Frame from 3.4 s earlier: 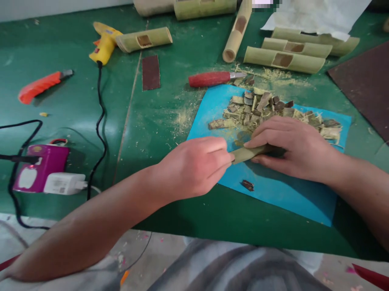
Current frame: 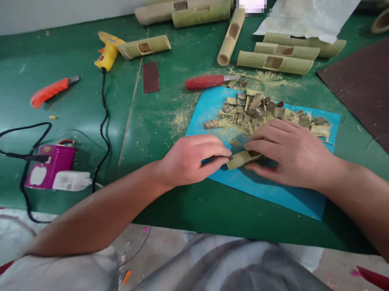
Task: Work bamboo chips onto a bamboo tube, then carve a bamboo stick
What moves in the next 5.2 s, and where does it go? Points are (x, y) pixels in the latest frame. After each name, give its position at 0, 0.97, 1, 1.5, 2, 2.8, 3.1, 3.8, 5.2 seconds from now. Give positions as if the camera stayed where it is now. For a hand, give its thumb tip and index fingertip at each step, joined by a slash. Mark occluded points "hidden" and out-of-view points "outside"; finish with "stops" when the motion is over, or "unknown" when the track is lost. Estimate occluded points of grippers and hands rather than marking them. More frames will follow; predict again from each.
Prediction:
notched green bamboo tube: (253, 154) (254, 151) (254, 150) (247, 148) (247, 149) stops
small folded brown sandpaper piece: (221, 158) (220, 153) (220, 153) (218, 146) (219, 145) hidden hidden hidden hidden
left hand: (228, 158)/(232, 158) (224, 153)/(231, 152) (224, 152)/(231, 151) (225, 146)/(228, 142) (229, 140)/(232, 138) (232, 144)/(230, 151) (233, 146)/(229, 156) (233, 147)/(230, 156) (233, 146)/(232, 153)
right hand: (247, 163)/(245, 153) (252, 152)/(245, 148) (252, 152)/(245, 147) (246, 150)/(246, 144) (251, 152)/(248, 151) (250, 153)/(246, 154) stops

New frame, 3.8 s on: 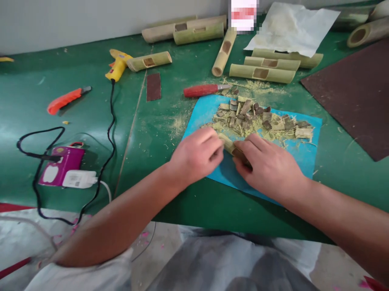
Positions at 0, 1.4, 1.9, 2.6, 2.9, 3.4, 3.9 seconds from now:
left hand: (224, 147)/(222, 155) (224, 146)/(224, 153) (222, 144)/(224, 149) (222, 145)/(224, 148) (223, 145)/(225, 145) (225, 148)/(225, 150) (226, 148)/(225, 152)

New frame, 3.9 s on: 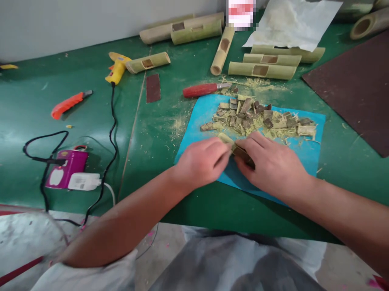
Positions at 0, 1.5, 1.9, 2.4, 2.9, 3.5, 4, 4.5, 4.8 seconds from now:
notched green bamboo tube: (238, 150) (238, 150) (239, 150) (239, 149) (239, 149) (239, 149) (239, 150) (244, 154) (241, 144)
small folded brown sandpaper piece: hidden (219, 156) (214, 149) (213, 147) (213, 147) (222, 161) (221, 160) (213, 145) (211, 136)
left hand: (228, 148)/(227, 152) (227, 147)/(227, 152) (226, 146)/(225, 152) (226, 146)/(225, 152) (227, 145)/(226, 151) (226, 146)/(225, 152) (226, 146)/(225, 152) (221, 139)/(223, 142) (221, 130)/(223, 129)
right hand: (241, 154)/(240, 155) (241, 153)/(239, 153) (241, 153)/(239, 154) (240, 153)/(239, 153) (241, 153)/(240, 154) (241, 153)/(239, 154) (242, 153)/(239, 154) (254, 162)/(260, 162) (251, 153)/(254, 157)

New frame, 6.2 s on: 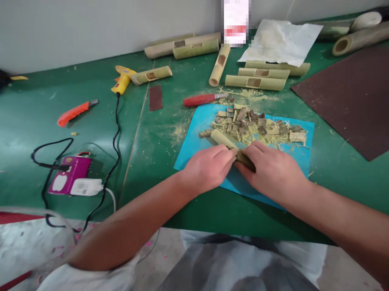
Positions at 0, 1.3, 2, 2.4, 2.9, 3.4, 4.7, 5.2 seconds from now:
left hand: (226, 150)/(228, 148) (225, 151)/(227, 150) (219, 140)/(223, 136) (225, 144)/(228, 141) (224, 142)/(226, 142) (216, 136)/(219, 134) (235, 154)/(236, 151) (219, 137)/(222, 136)
right hand: (238, 161)/(245, 161) (235, 165)/(243, 164) (244, 156)/(246, 159) (243, 160)/(247, 161) (241, 163)/(246, 162) (240, 163)/(248, 165) (243, 158)/(248, 161) (242, 163)/(251, 164)

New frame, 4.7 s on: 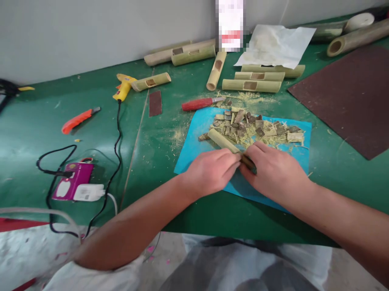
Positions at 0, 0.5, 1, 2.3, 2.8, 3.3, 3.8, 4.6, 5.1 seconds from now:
left hand: (233, 156)/(235, 153) (217, 140)/(220, 138) (228, 154)/(231, 152) (231, 158)/(233, 158) (228, 153)/(230, 152) (229, 155)/(230, 154) (224, 149)/(225, 149) (228, 152)/(227, 154) (231, 157)/(229, 160)

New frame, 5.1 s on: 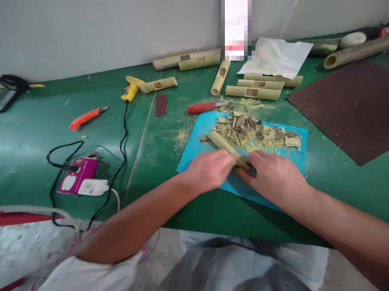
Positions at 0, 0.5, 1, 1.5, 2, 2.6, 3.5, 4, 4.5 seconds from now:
left hand: (232, 158)/(230, 161) (234, 160)/(235, 161) (233, 160)/(236, 159) (238, 167)/(239, 167) (239, 170)/(238, 171) (236, 169)/(236, 170) (231, 162)/(229, 165) (236, 168)/(235, 169) (236, 166)/(239, 162)

